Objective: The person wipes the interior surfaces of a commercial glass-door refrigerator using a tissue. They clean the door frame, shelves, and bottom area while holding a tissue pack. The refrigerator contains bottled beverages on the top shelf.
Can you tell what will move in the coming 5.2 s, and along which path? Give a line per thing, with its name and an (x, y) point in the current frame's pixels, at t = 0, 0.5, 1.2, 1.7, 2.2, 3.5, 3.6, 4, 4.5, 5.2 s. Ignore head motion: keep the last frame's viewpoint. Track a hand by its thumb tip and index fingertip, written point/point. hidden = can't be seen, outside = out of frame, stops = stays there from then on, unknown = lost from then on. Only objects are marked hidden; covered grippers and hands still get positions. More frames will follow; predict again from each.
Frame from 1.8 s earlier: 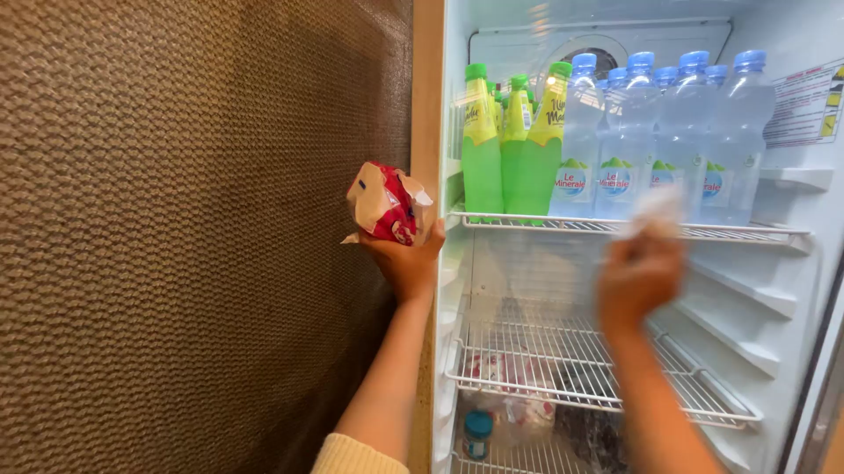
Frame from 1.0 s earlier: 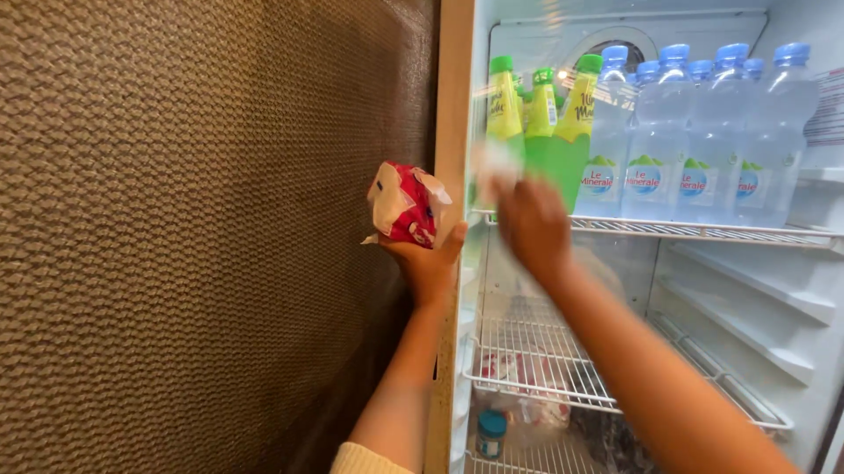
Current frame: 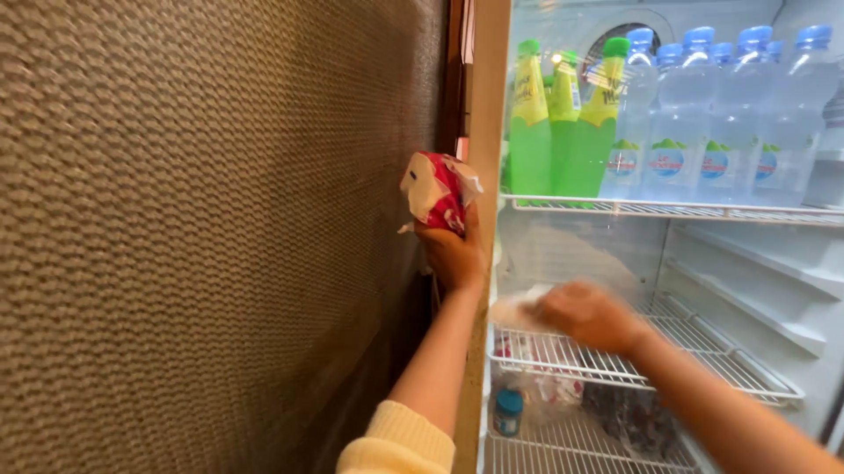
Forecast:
red tissue pack: (439, 192) (432, 196) (417, 207) (413, 209) (416, 205) (607, 230) (607, 231) (601, 229) (604, 273) (622, 284)
crumpled white tissue: (520, 309) (528, 254) (606, 228) outside (612, 257) (669, 296) (738, 274) (747, 270) outside outside
left hand: (475, 207)/(419, 211) (461, 213)/(416, 222) (440, 214)/(403, 234) (436, 216)/(391, 242) (441, 226)/(397, 230) (592, 250)/(562, 224) (591, 249)/(563, 219) (588, 245)/(558, 216) (590, 292)/(553, 252) (609, 292)/(578, 266)
right hand: (554, 304)/(540, 292) (548, 283)/(545, 275) (620, 251)/(612, 238) (832, 123)/(843, 102) (639, 272)/(629, 259) (696, 310)/(684, 296) (757, 296)/(753, 287) (735, 303)/(741, 284) (818, 324)/(834, 317) outside/(843, 322)

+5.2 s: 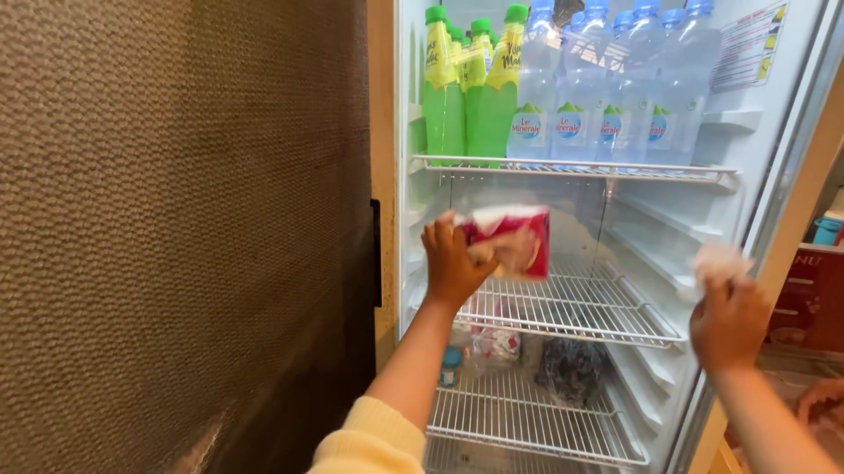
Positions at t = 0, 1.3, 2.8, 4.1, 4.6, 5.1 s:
red tissue pack: (506, 242) (572, 206) (581, 214) (647, 164) (638, 139) (638, 137)
crumpled white tissue: (720, 265) (706, 243) (754, 84) (700, 189) (710, 156) outside
left hand: (496, 250)/(468, 226) (554, 217)/(527, 188) (563, 225)/(539, 193) (607, 163)/(631, 109) (599, 128)/(612, 77) (594, 132)/(614, 82)
right hand: (708, 297)/(706, 277) (728, 258)/(702, 238) (790, 113)/(760, 101) (718, 214)/(705, 186) (724, 187)/(722, 160) (778, 49)/(779, 24)

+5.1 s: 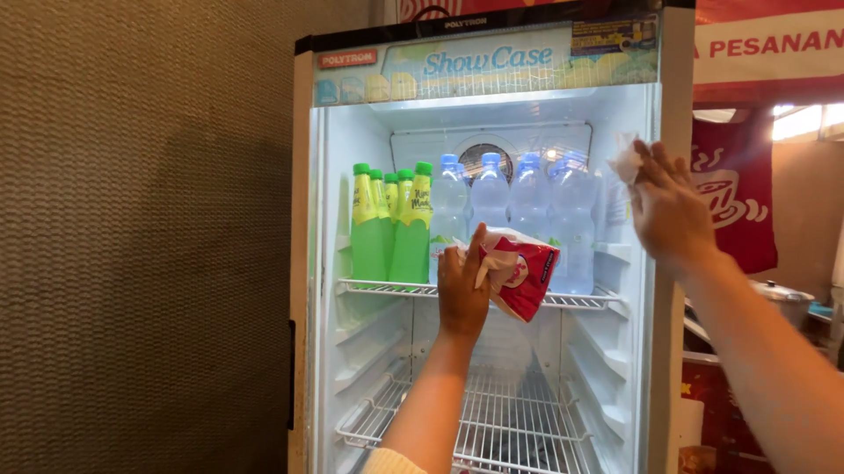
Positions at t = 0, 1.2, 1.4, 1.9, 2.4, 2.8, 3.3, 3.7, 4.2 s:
red tissue pack: (516, 271) (516, 273) (516, 277) (509, 269) (505, 249) (503, 229) (502, 240) (498, 253) (458, 244)
crumpled white tissue: (629, 159) (594, 159) (576, 125) (570, 226) (595, 253) (611, 152) (543, 306) (566, 116) (493, 352)
left hand: (481, 265)/(482, 226) (477, 268)/(478, 232) (477, 271)/(478, 234) (475, 266)/(472, 230) (476, 243)/(467, 206) (473, 227)/(462, 193) (471, 235)/(464, 199) (468, 247)/(464, 210) (432, 242)/(418, 213)
right hand: (630, 198)/(626, 178) (615, 182)/(591, 165) (600, 156)/(586, 140) (607, 242)/(593, 235) (615, 271)/(611, 258) (633, 164)/(617, 161) (568, 304)/(554, 291) (586, 154)/(568, 138) (516, 350)/(501, 336)

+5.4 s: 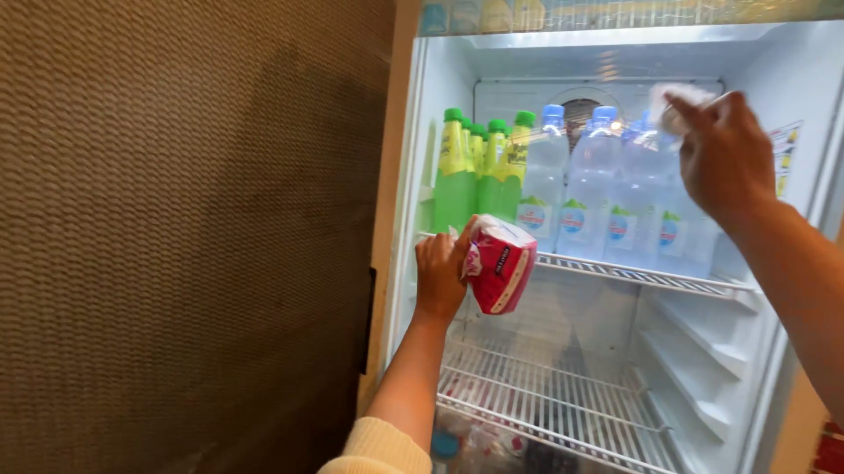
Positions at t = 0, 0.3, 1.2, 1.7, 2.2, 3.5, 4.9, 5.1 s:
red tissue pack: (500, 263) (452, 263) (427, 247) (424, 246) (400, 246) (371, 247) (355, 343) (356, 341)
crumpled white tissue: (677, 107) (504, 279) (460, 299) (487, 138) (424, 166) (394, 210) (431, 250) (401, 341)
left hand: (460, 252)/(469, 217) (419, 248)/(425, 211) (404, 251)/(397, 210) (401, 253)/(386, 219) (357, 239)/(367, 226) (384, 253)/(365, 242) (380, 367)/(366, 349) (377, 364)/(365, 347)
right hand: (676, 140)/(665, 123) (528, 282)/(528, 274) (493, 301)/(471, 291) (513, 164)/(488, 146) (450, 175)/(437, 171) (407, 227)/(406, 224) (436, 273)/(437, 273) (414, 361)/(408, 351)

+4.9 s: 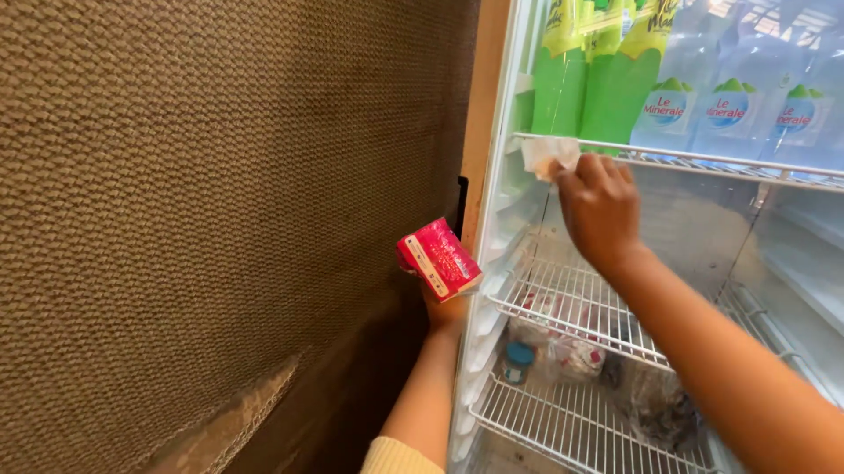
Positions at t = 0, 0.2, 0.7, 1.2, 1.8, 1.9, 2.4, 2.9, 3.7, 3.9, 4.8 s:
red tissue pack: (439, 259) (442, 258) (436, 261) (428, 262) (436, 263) (437, 259) (434, 260) (461, 263) (470, 274) (474, 279) (454, 287)
crumpled white tissue: (549, 157) (500, 260) (554, 150) (472, 296) (470, 370) (487, 312) (493, 352) (545, 245) (563, 214) (522, 316) (517, 343)
left hand: (465, 284)/(451, 265) (465, 281)/(450, 263) (455, 278)/(440, 269) (443, 274)/(446, 272) (448, 277)/(445, 271) (448, 277)/(446, 273) (440, 282)/(431, 281) (477, 265)/(453, 250) (466, 278)/(458, 265) (463, 281)/(452, 266) (441, 286)/(436, 273)
right hand: (553, 184)/(554, 184) (515, 281)/(509, 271) (556, 191)/(547, 181) (493, 306)/(491, 299) (494, 378)/(491, 364) (519, 327)/(516, 317) (513, 371)/(514, 365) (561, 275)/(547, 260) (576, 234)/(566, 223) (542, 328)/(530, 312) (545, 348)/(542, 342)

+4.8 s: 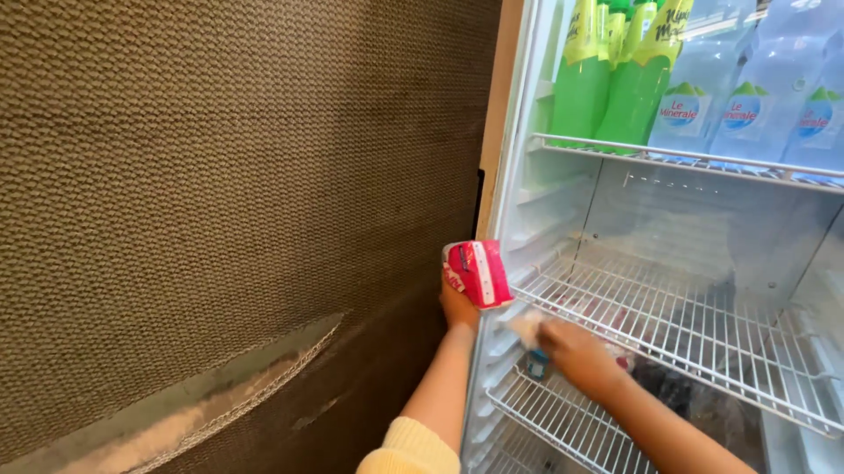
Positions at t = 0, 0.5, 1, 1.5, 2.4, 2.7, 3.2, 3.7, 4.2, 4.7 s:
red tissue pack: (477, 273) (539, 257) (549, 254) (582, 232) (608, 247) (658, 249) (685, 265) (705, 267) (717, 273) (754, 305)
crumpled white tissue: (525, 327) (612, 191) (627, 216) (579, 369) (665, 351) outside (775, 294) (717, 435) outside (824, 431)
left hand: (465, 270)/(462, 258) (523, 253)/(511, 230) (520, 244)/(519, 227) (551, 223)/(545, 197) (573, 233)/(568, 209) (620, 230)/(612, 204) (647, 238)/(642, 222) (666, 245)/(660, 228) (683, 251)/(672, 234) (705, 276)/(700, 259)
right hand: (551, 335)/(549, 328) (635, 222)/(626, 211) (651, 251)/(639, 237) (612, 385)/(602, 369) (711, 368)/(694, 355) outside (820, 317)/(795, 298) (771, 451)/(757, 434) outside (829, 457)/(837, 447)

